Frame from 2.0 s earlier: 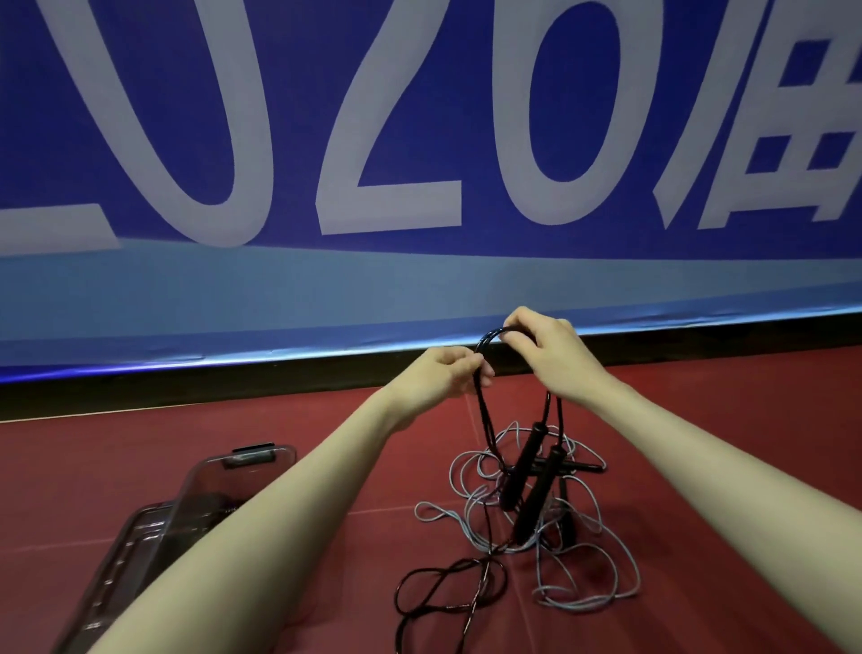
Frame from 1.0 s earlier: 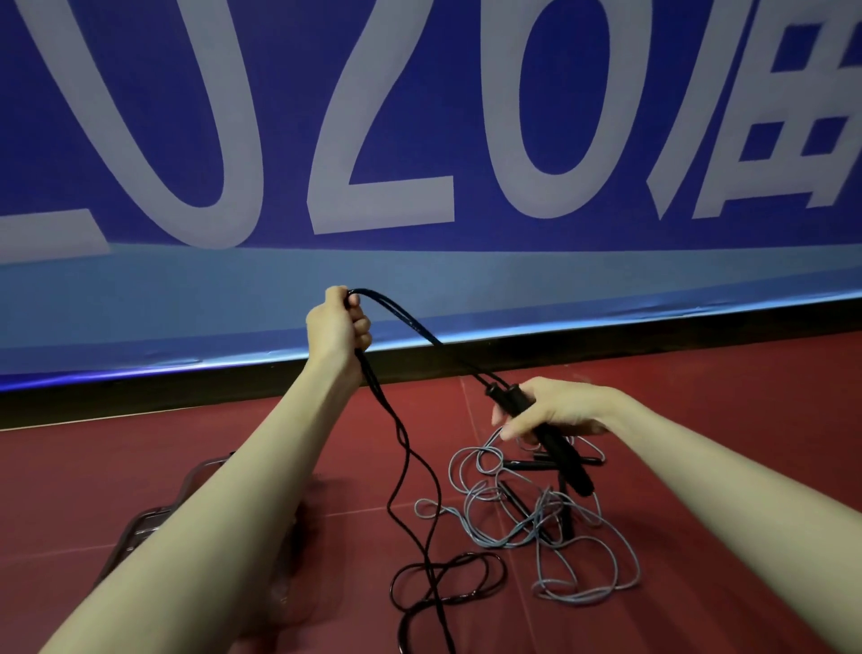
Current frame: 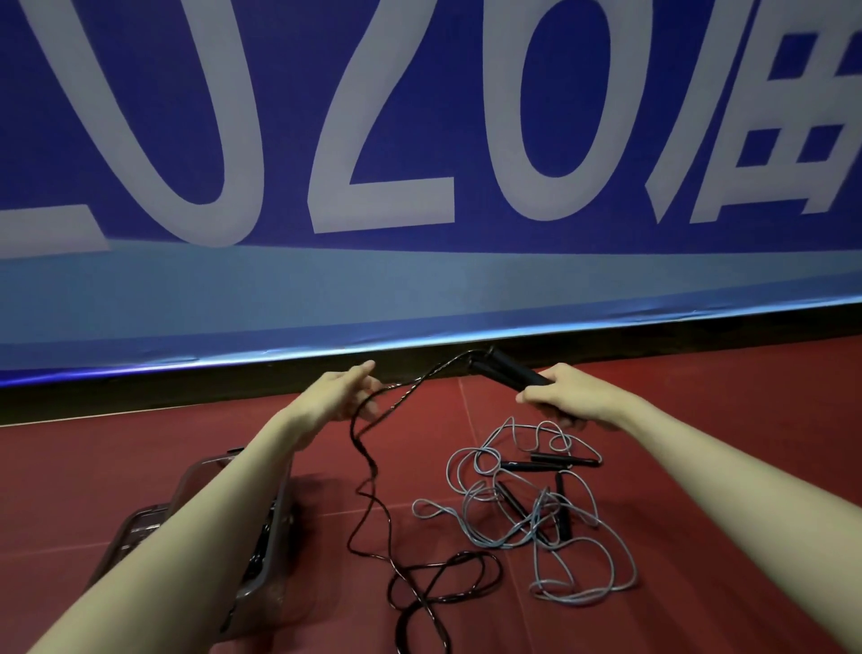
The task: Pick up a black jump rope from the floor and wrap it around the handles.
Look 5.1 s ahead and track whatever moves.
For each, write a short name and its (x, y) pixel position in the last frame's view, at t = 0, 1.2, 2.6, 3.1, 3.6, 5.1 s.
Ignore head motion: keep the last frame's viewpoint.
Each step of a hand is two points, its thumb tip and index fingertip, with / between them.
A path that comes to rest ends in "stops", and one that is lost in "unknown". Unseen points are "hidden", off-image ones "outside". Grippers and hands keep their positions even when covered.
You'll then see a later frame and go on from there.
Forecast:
black jump rope: (525, 379) (498, 381) (576, 297) (492, 364) (473, 385) (454, 338)
left hand: (373, 360)/(384, 387) (421, 356)/(431, 376) (487, 444)/(464, 456) unknown
right hand: (514, 398)/(538, 404) (499, 407)/(510, 407) (544, 306)/(550, 317) (501, 376)/(503, 391) (493, 424)/(491, 409) (474, 312)/(494, 330)

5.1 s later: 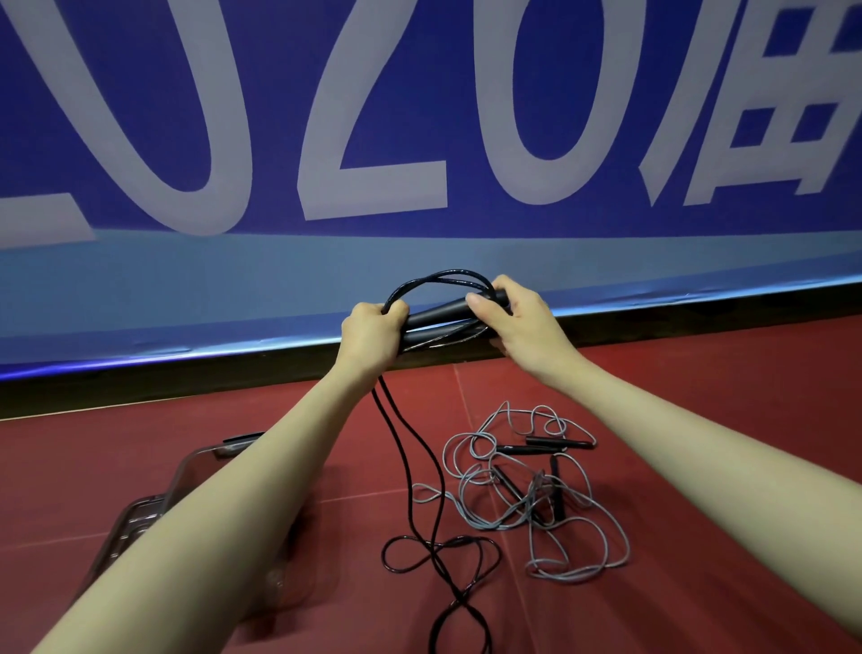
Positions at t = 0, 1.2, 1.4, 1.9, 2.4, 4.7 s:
black jump rope: (447, 321) (464, 333) (469, 321) (486, 263) (502, 310) (461, 419)
left hand: (398, 307)/(387, 326) (432, 318)/(420, 345) (423, 322)/(416, 341) (474, 327)/(454, 363) (528, 355)/(498, 361) (465, 436)/(466, 456)
right hand: (467, 295)/(488, 312) (498, 285)/(517, 311) (501, 271)/(515, 299) (539, 236)/(541, 272) (537, 259)/(556, 302) (499, 395)/(502, 426)

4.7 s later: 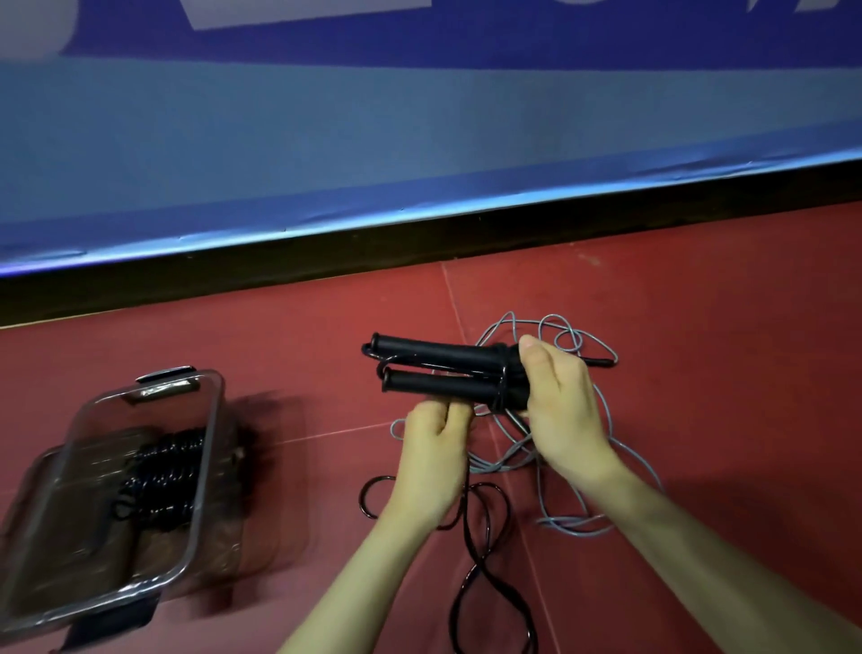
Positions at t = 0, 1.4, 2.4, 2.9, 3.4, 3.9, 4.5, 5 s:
black jump rope: (461, 372) (480, 489) (520, 369) (531, 370) (501, 411) (501, 457) (490, 481) (487, 459)
left hand: (465, 391)/(469, 432) (491, 467)/(484, 461) (497, 413)/(497, 452) (538, 452)/(505, 471) (517, 463)/(486, 472) (502, 439)/(479, 434) (494, 454)/(467, 454) unknown
right hand: (527, 338)/(528, 383) (505, 422)/(537, 460) (587, 349)/(580, 378) (594, 341)/(580, 389) (553, 369)/(557, 380) (534, 411)/(551, 449) (526, 428)/(539, 468) (538, 412)/(547, 450)

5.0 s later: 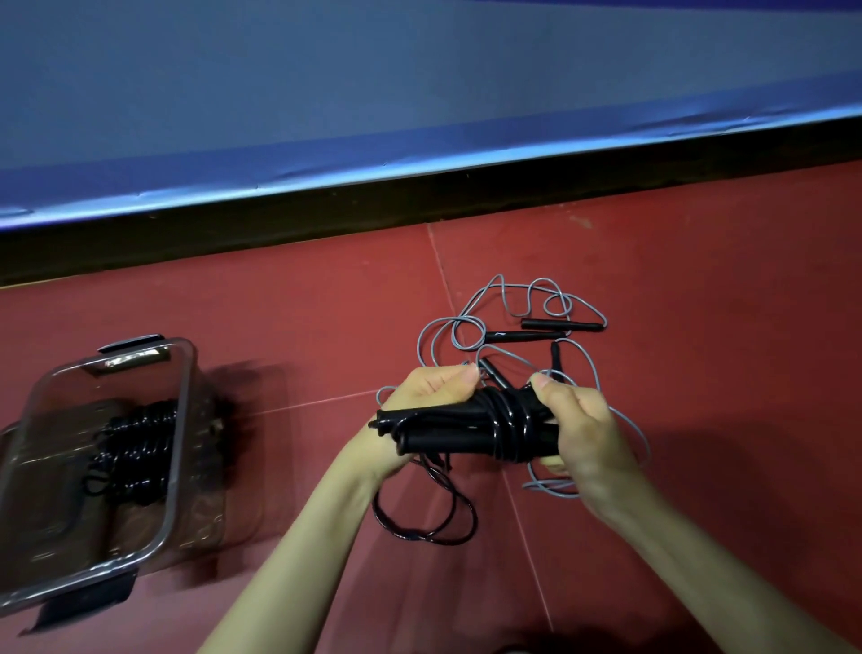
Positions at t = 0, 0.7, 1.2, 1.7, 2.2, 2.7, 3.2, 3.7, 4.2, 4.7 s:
black jump rope: (478, 425) (499, 372) (524, 340) (530, 346) (503, 374) (483, 412) (480, 423) (486, 408) (505, 378) (523, 372)
right hand: (532, 376)/(541, 415) (559, 345)/(563, 381) (581, 325)/(579, 350) (580, 323)/(569, 370) (552, 326)/(556, 340) (517, 356)/(544, 397) (511, 369)/(535, 409) (534, 362)/(545, 397) (563, 344)/(562, 379) (578, 339)/(572, 386)

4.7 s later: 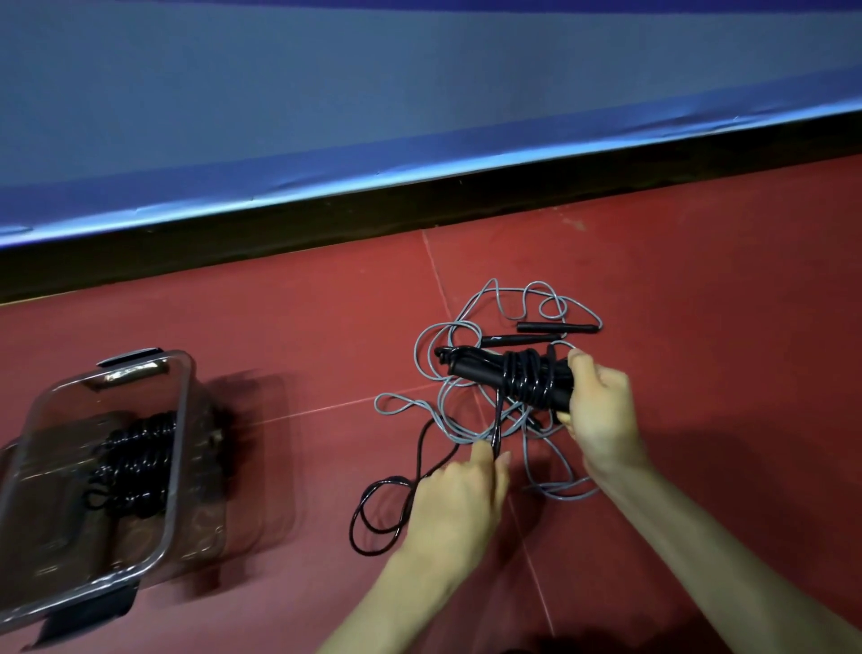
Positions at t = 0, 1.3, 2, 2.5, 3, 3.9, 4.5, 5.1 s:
black jump rope: (516, 376) (500, 426) (495, 439) (499, 405) (524, 371) (522, 382) (488, 411) (493, 444)
left hand: (512, 468)/(491, 462) (494, 419)/(449, 425) (485, 401)/(452, 428) (466, 370)/(460, 395) (472, 399)/(476, 447) (500, 435)/(468, 463) (474, 423)/(436, 423) (458, 437)/(448, 429)
right hand: (569, 342)/(564, 389) (544, 381)/(562, 413) (533, 384)/(530, 410) (552, 362)/(564, 401) (581, 351)/(581, 384) (588, 338)/(584, 393) (550, 359)/(577, 403) (525, 373)/(543, 432)

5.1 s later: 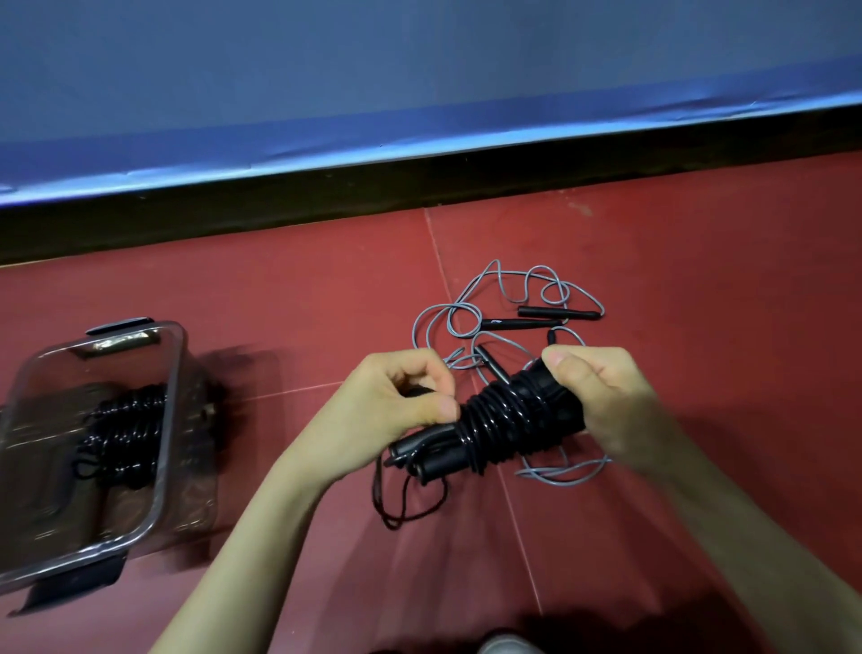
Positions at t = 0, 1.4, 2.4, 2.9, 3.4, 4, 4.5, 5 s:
black jump rope: (496, 426) (457, 374) (465, 366) (455, 393) (463, 397) (463, 394) (467, 387) (452, 393)
left hand: (460, 418)/(450, 410) (431, 326)/(439, 361) (449, 320)/(472, 365) (410, 352)/(416, 394) (424, 349)/(416, 390) (432, 353)/(417, 397) (447, 339)/(453, 378) (412, 345)/(425, 362)
right hand: (531, 355)/(547, 416) (539, 336)/(528, 370) (550, 331)/(540, 381) (515, 371)/(503, 384) (449, 433)/(456, 359) (469, 417)/(475, 376) (527, 345)/(513, 372) (494, 331)/(502, 369)

